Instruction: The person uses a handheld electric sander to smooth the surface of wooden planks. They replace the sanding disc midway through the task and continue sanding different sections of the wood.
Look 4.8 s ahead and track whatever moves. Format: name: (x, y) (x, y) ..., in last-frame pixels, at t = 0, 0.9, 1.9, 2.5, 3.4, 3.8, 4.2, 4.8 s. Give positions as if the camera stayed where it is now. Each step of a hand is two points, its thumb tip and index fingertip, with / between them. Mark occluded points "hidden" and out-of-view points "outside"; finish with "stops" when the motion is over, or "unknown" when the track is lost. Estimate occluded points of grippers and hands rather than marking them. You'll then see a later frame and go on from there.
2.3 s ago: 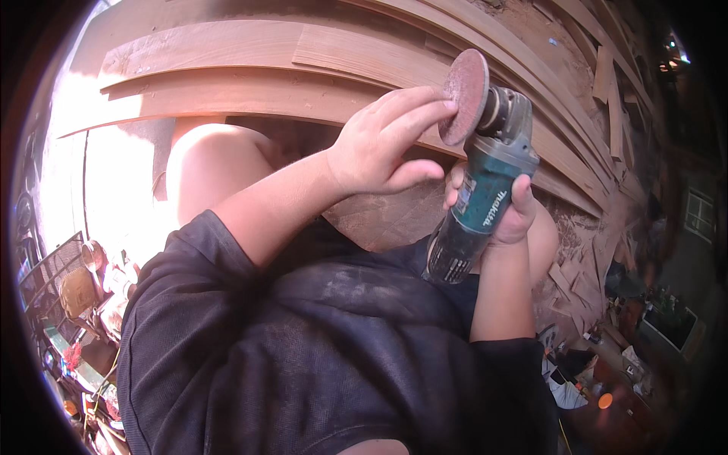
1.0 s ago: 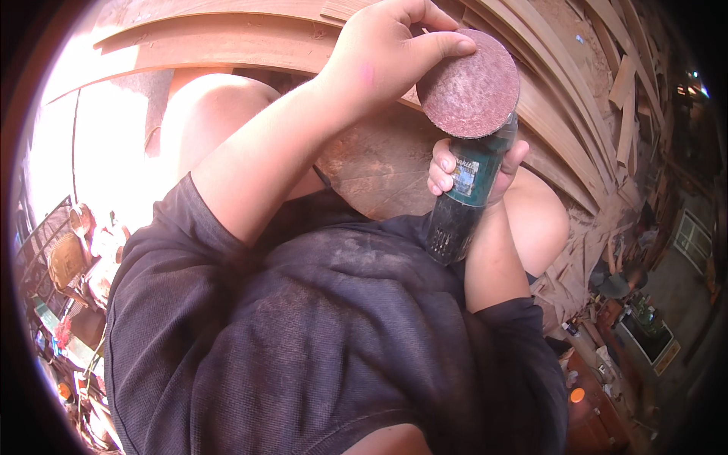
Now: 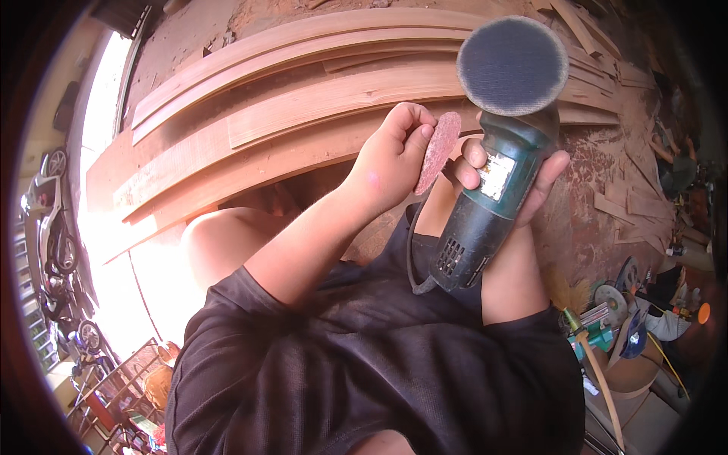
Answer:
teal Makita electric sander: (497, 176) (499, 175) (481, 176) (481, 179) (499, 205) (492, 191) (477, 178) (424, 183)
round reddish sanding disc: (438, 152) (449, 170) (467, 67) (473, 72) (532, 103) (509, 92) (462, 77) (360, 106)
left hand: (431, 131)/(432, 125) (463, 206)/(440, 129) (484, 120)/(464, 25) (493, 131)/(472, 29) (523, 206)/(484, 27) (519, 180)/(471, 31) (485, 91)/outside (340, 57)/(360, 64)
right hand: (573, 159)/(490, 118) (561, 149)/(495, 134) (540, 141)/(451, 127) (540, 142)/(452, 128) (526, 140)/(470, 154) (535, 133)/(467, 136) (530, 140)/(449, 142) (443, 134)/(405, 156)

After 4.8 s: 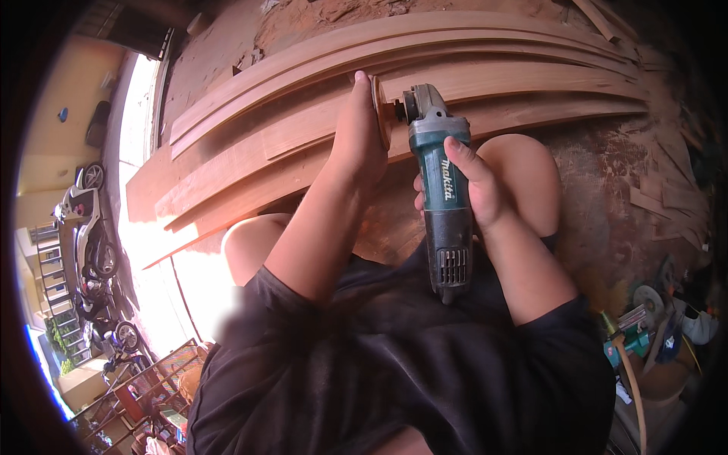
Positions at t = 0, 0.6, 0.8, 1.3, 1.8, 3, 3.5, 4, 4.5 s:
teal Makita electric sander: (441, 182) (439, 166) (462, 154) (497, 150) (499, 156) (406, 127) (400, 135) (424, 139) (417, 133)
round reddish sanding disc: (377, 113) (379, 98) (416, 75) (450, 77) (455, 77) hidden hidden hidden hidden
left hand: (352, 69)/(376, 73) (365, 99)/(408, 93) (408, 146)/(413, 108) outside/(520, 355) outside/(526, 404) (402, 208)/(390, 185) (423, 204)/(395, 163) (431, 221)/(418, 159) (408, 97)/(413, 116)
right hand: (455, 133)/(423, 157) (452, 122)/(422, 140) (484, 107)/(453, 123) (520, 118)/(476, 138) (527, 121)/(476, 136) (379, 115)/(399, 115) (376, 123)/(392, 122) (418, 105)/(417, 113) (389, 110)/(401, 120)

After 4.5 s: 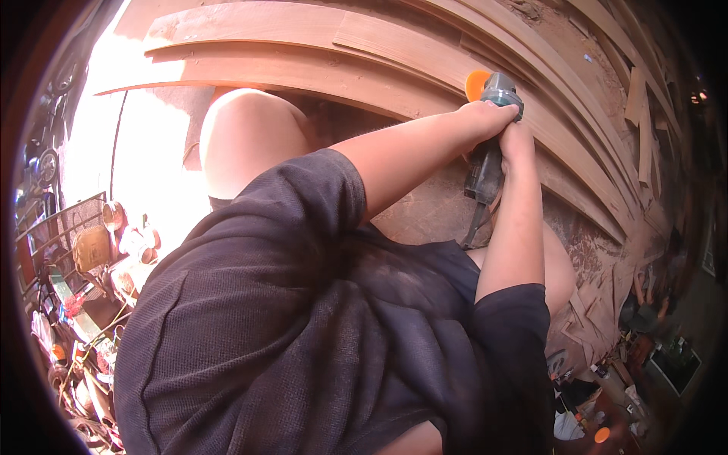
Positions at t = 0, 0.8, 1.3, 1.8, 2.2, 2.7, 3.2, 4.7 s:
teal Makita electric sander: (493, 136) (473, 123) (423, 78) (474, 112) (478, 108) (436, 72) (494, 128) (407, 67)
left hand: (519, 109)/(496, 119) (489, 93)/(470, 110) (425, 36)/(424, 55) (491, 77)/(474, 95) (498, 76)/(485, 91) (434, 32)/(431, 50) (515, 99)/(495, 110) (402, 23)/(401, 43)
right hand: (488, 99)/(483, 113) (465, 92)/(469, 109) (406, 46)/(418, 65) (466, 78)/(467, 96) (473, 69)/(469, 83) (419, 44)/(432, 63) (491, 90)/(485, 100) (384, 40)/(404, 55)

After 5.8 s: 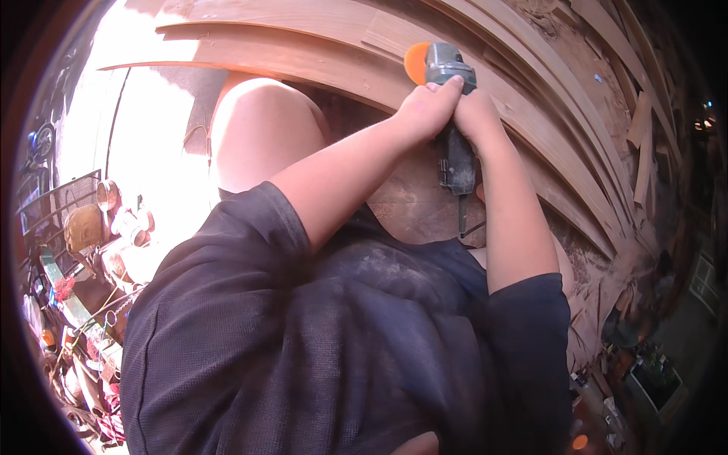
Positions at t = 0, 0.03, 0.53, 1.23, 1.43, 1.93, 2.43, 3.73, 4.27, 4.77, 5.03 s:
teal Makita electric sander: (453, 116) (461, 122) (470, 117) (542, 183) (546, 190) (494, 140) (546, 192) (539, 159) (567, 200) (524, 170) (527, 175)
left hand: (455, 81)/(449, 102) (467, 89)/(458, 109) (491, 84)/(471, 96) (568, 165)/(545, 168) (570, 173)/(549, 175) (510, 111)/(492, 120) (569, 174)/(547, 175) (563, 140)/(542, 146) (592, 189)/(573, 192) (545, 149)/(523, 153) (546, 154)/(525, 161)
right hand: (436, 86)/(454, 103) (448, 92)/(462, 110) (465, 85)/(464, 101) (550, 160)/(541, 167) (556, 166)/(543, 171) (504, 123)/(500, 130) (555, 167)/(541, 172) (548, 139)/(538, 142) (575, 184)/(564, 188) (530, 155)/(525, 159) (532, 161)/(527, 164)

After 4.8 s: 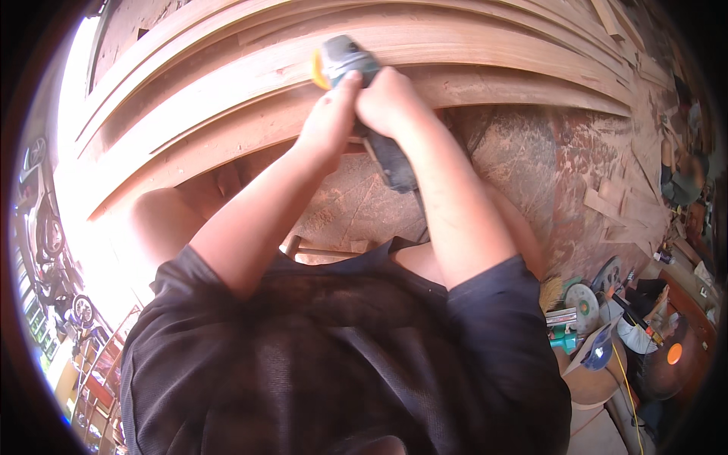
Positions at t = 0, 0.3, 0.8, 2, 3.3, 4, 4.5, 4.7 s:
teal Makita electric sander: (369, 113) (380, 113) (433, 107) (483, 125) (314, 130) (373, 112) (354, 123) (337, 128)
thin light wooden plank: (375, 49) (375, 49) (375, 49) (379, 39) (168, 130) (287, 55) (270, 63) (259, 71)
left hand: (353, 74)/(363, 92) (364, 77)/(372, 97) (439, 68)/(430, 86) (308, 79)/(313, 46) (307, 144)/(299, 114) (244, 108)/(223, 66) (226, 108)/(220, 81) (231, 105)/(223, 80)
right hand: (356, 93)/(372, 95) (366, 95)/(381, 97) (422, 77)/(427, 89) (488, 79)/(480, 90) (348, 93)/(310, 94) (408, 90)/(368, 83) (387, 104)/(344, 95) (384, 92)/(328, 95)

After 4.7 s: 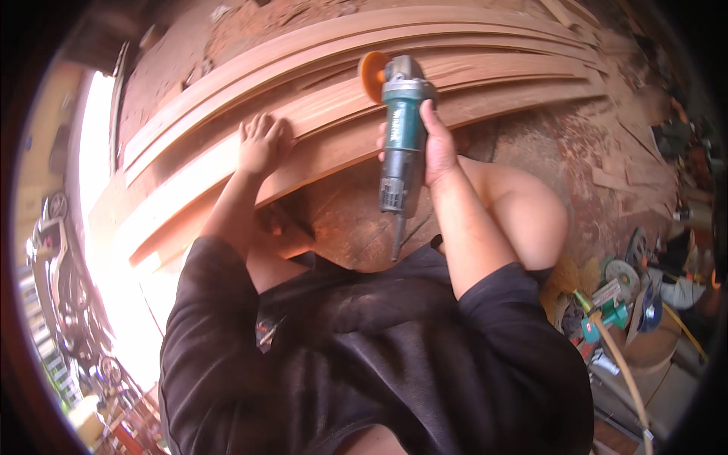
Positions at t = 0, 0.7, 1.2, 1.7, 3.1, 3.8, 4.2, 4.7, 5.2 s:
teal Makita electric sander: (403, 131) (282, 172) (345, 150) (287, 174) (291, 154) (279, 149) (295, 141) (345, 123) (286, 154)
thin light wooden plank: (313, 111) (228, 158) stops
left hand: (291, 141)/(282, 120) (249, 150)/(278, 159) (320, 125)/(342, 144) (258, 152)/(284, 166) (261, 136)/(286, 148) (249, 128)/(272, 143) (264, 125)/(289, 137) (321, 96)/(334, 118) (257, 140)/(281, 146)
right hand: (433, 98)/(389, 111) (255, 145)/(265, 165) (328, 118)/(328, 140) (264, 145)/(276, 165) (262, 128)/(275, 150) (254, 119)/(265, 142) (266, 117)/(276, 138) (327, 89)/(323, 111) (254, 131)/(269, 153)

